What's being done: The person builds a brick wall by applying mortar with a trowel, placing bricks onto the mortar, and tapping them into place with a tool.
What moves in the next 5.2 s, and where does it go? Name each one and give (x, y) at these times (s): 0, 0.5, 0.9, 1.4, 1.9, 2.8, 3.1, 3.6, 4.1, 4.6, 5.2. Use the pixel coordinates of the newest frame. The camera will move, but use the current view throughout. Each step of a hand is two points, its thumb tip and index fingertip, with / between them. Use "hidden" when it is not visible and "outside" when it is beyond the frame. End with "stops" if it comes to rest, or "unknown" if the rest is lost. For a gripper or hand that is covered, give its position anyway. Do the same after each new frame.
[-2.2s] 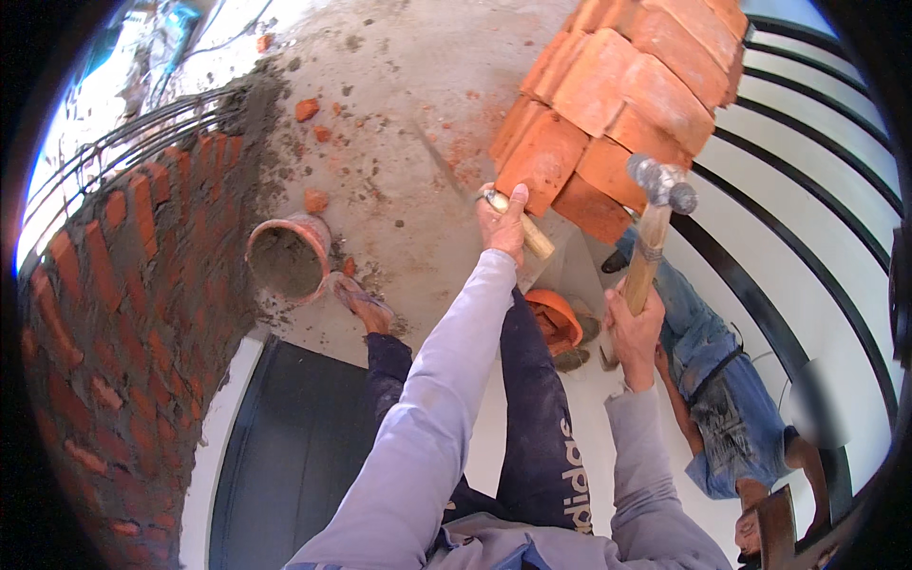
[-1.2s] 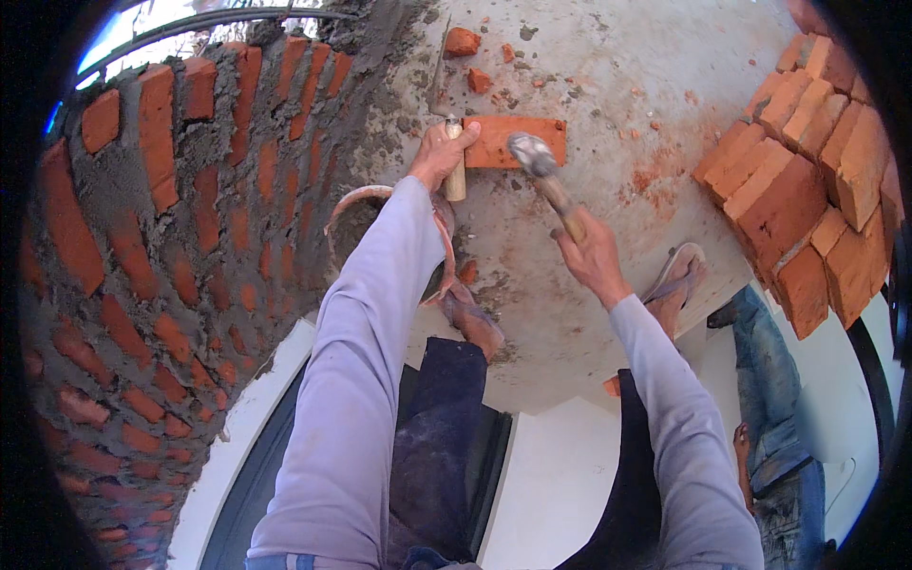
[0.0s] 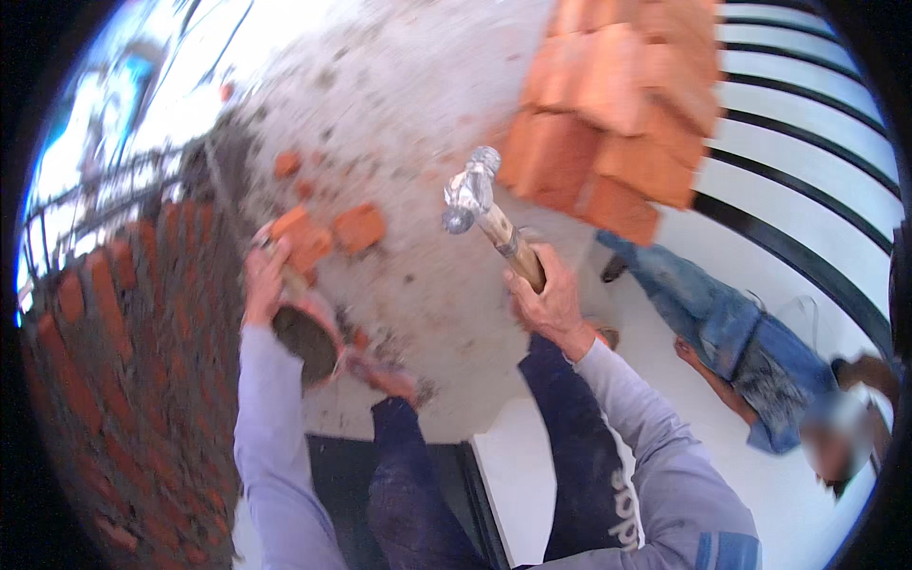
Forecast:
ball-peen hammer with wooden handle: (494, 225) (756, 93) (797, 152) stops
masonry trowel with wooden handle: (242, 235) (439, 430) outside hidden hidden hidden hidden hidden hidden hidden hidden
orange clay brick: (301, 238) (491, 388) outside hidden hidden hidden hidden hidden hidden hidden hidden
left hand: (290, 237)/(287, 218) (463, 405)/(462, 378) outside unknown
right hand: (526, 272)/(537, 254) (691, 113)/(699, 102) outside unknown

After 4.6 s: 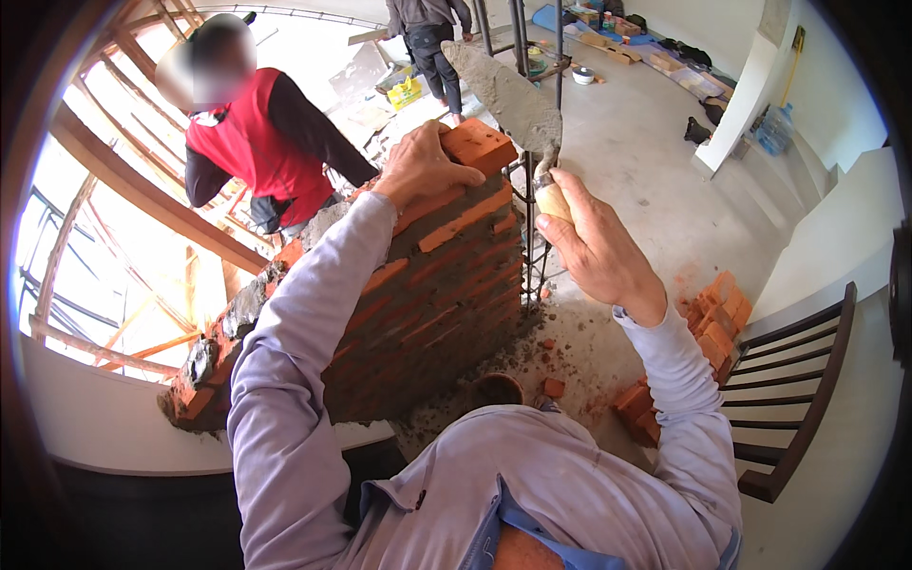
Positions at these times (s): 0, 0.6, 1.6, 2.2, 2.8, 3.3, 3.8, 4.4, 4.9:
masonry trowel with wooden handle: (530, 125) (469, 129) (480, 116) (471, 126) (471, 131) (471, 123) (614, 166) (543, 419) (512, 413)
left hand: (475, 179)/(437, 136) (481, 172)/(456, 159) (471, 177)/(436, 142) (462, 177)/(441, 150) (481, 178)/(453, 154) (480, 173)/(451, 153) (440, 136)/(414, 118) (458, 473)/(452, 463) (458, 520)/(447, 501)
right hand: (545, 216)/(551, 182) (467, 204)/(477, 174) (473, 204)/(490, 167) (460, 212)/(478, 179) (471, 210)/(487, 179) (471, 195)/(480, 176) (607, 281)/(606, 235) (541, 443)/(549, 436) (510, 425)/(512, 419)

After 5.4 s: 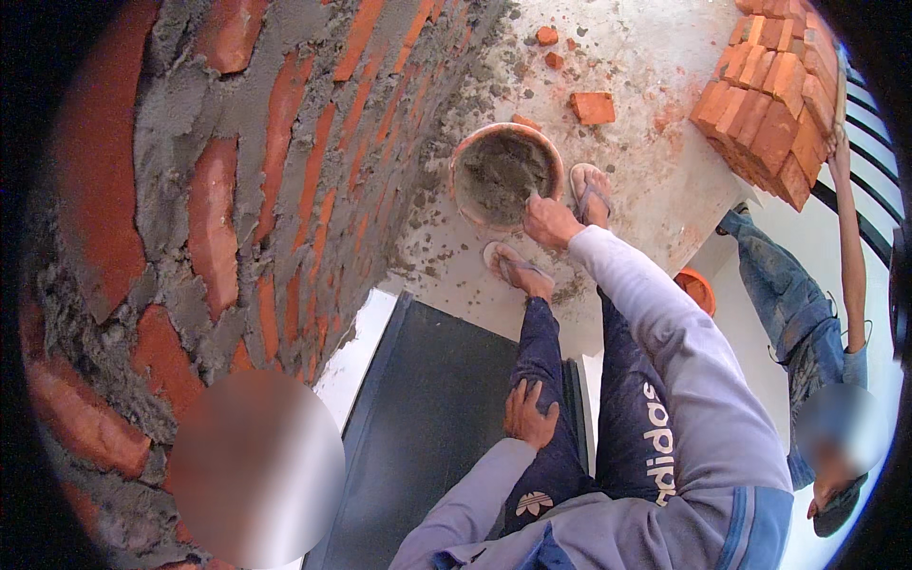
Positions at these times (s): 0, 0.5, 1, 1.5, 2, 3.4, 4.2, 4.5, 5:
masonry trowel with wooden handle: (524, 178) (531, 184) (520, 201) hidden hidden hidden hidden hidden hidden
right hand: (531, 222)/(535, 221) (529, 214)/(538, 219) (550, 242)/(542, 232) unknown

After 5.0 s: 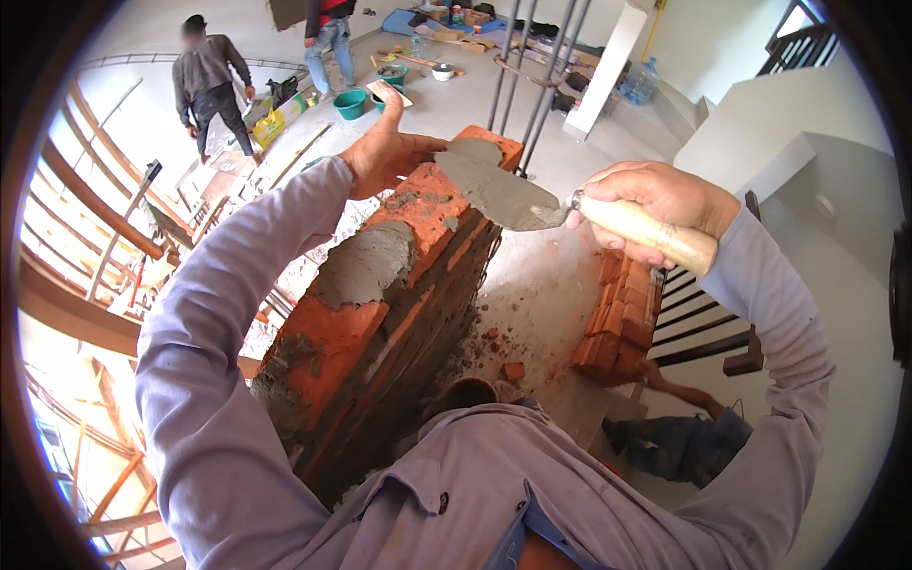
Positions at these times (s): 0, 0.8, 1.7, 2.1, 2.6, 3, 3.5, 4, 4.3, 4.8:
masonry trowel with wooden handle: (534, 204) (495, 264) (531, 409) (497, 407) (472, 415) (473, 429) (467, 426) (471, 421) (507, 428) (554, 302)
left hand: (395, 91)/(445, 151) (404, 83)/(435, 136) (496, 490)/(468, 487) (519, 528)/(492, 517) (516, 525)/(501, 517) (511, 526)/(496, 519) (508, 528)/(495, 520) (507, 525)/(494, 516) (496, 521)/(482, 510) (451, 488)/(439, 481)
right hand: (591, 187)/(581, 224) (524, 316)/(508, 319) (543, 429)/(542, 421) (502, 429)/(505, 424) (478, 437)/(480, 435) (474, 448)/(475, 445) (469, 439)/(472, 441) (487, 442)/(487, 438) (537, 446)/(531, 440) (639, 322)/(612, 313)

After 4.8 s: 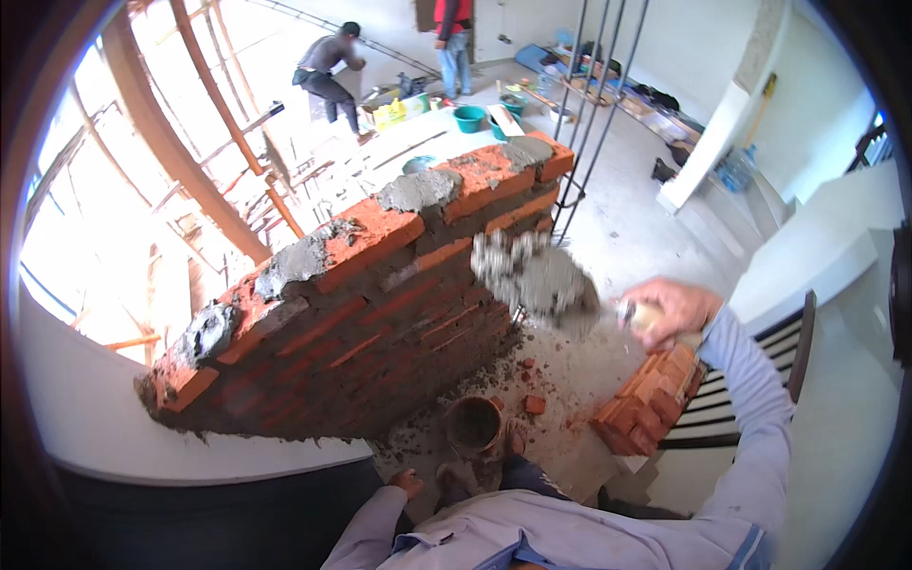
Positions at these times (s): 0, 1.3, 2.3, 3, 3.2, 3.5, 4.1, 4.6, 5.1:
masonry trowel with wooden handle: (573, 296) (541, 243) (442, 137) (525, 177) (559, 172) (587, 189) (526, 279) (551, 423) (520, 437)
left hand: (423, 481)/(416, 471) (357, 200)/(354, 200) (376, 206)/(392, 210) (381, 197)/(392, 210) (385, 197)/(394, 211) (386, 190)/(391, 208) (383, 180)/(376, 203) (497, 438)/(504, 425) (463, 535)/(442, 511)
right hand: (649, 344)/(625, 327) (577, 288)/(557, 291) (526, 137)/(519, 127) (581, 190)/(599, 202) (595, 175)/(615, 184) (622, 229)/(623, 247) (542, 323)/(534, 331) (544, 447)/(549, 446) (517, 457)/(521, 455)

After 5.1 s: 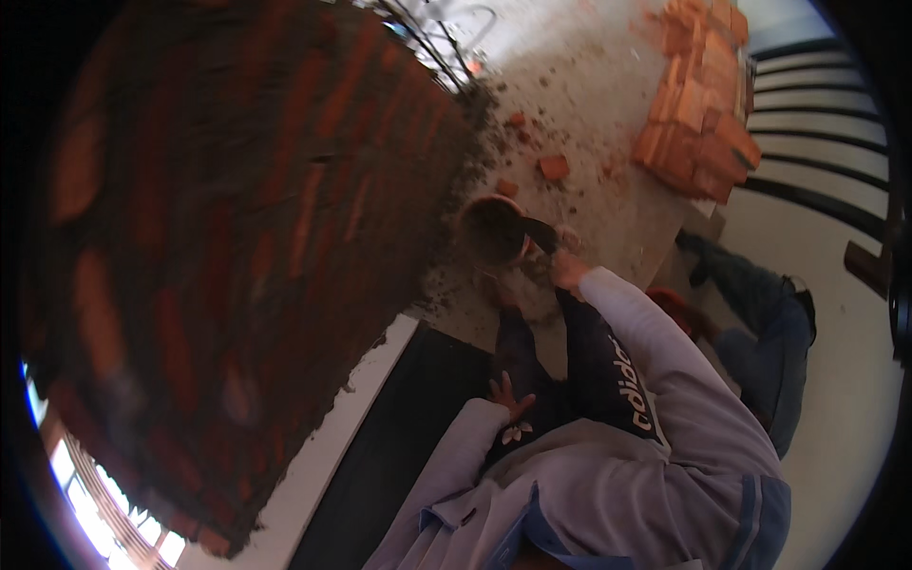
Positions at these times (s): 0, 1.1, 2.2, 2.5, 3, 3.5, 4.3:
masonry trowel with wooden handle: (544, 239) (510, 231) (486, 259) (501, 295) hidden hidden hidden
left hand: (535, 398)/(503, 373) (520, 393)/(508, 375) (505, 398)/(494, 381) (494, 383)/(481, 365) (447, 338)/(440, 317) outside unknown
right hand: (552, 269)/(557, 260) (509, 256)/(512, 250) (499, 285)/(494, 279) (526, 330)/(518, 313) outside/(152, 524) (221, 153)/(206, 17) unknown

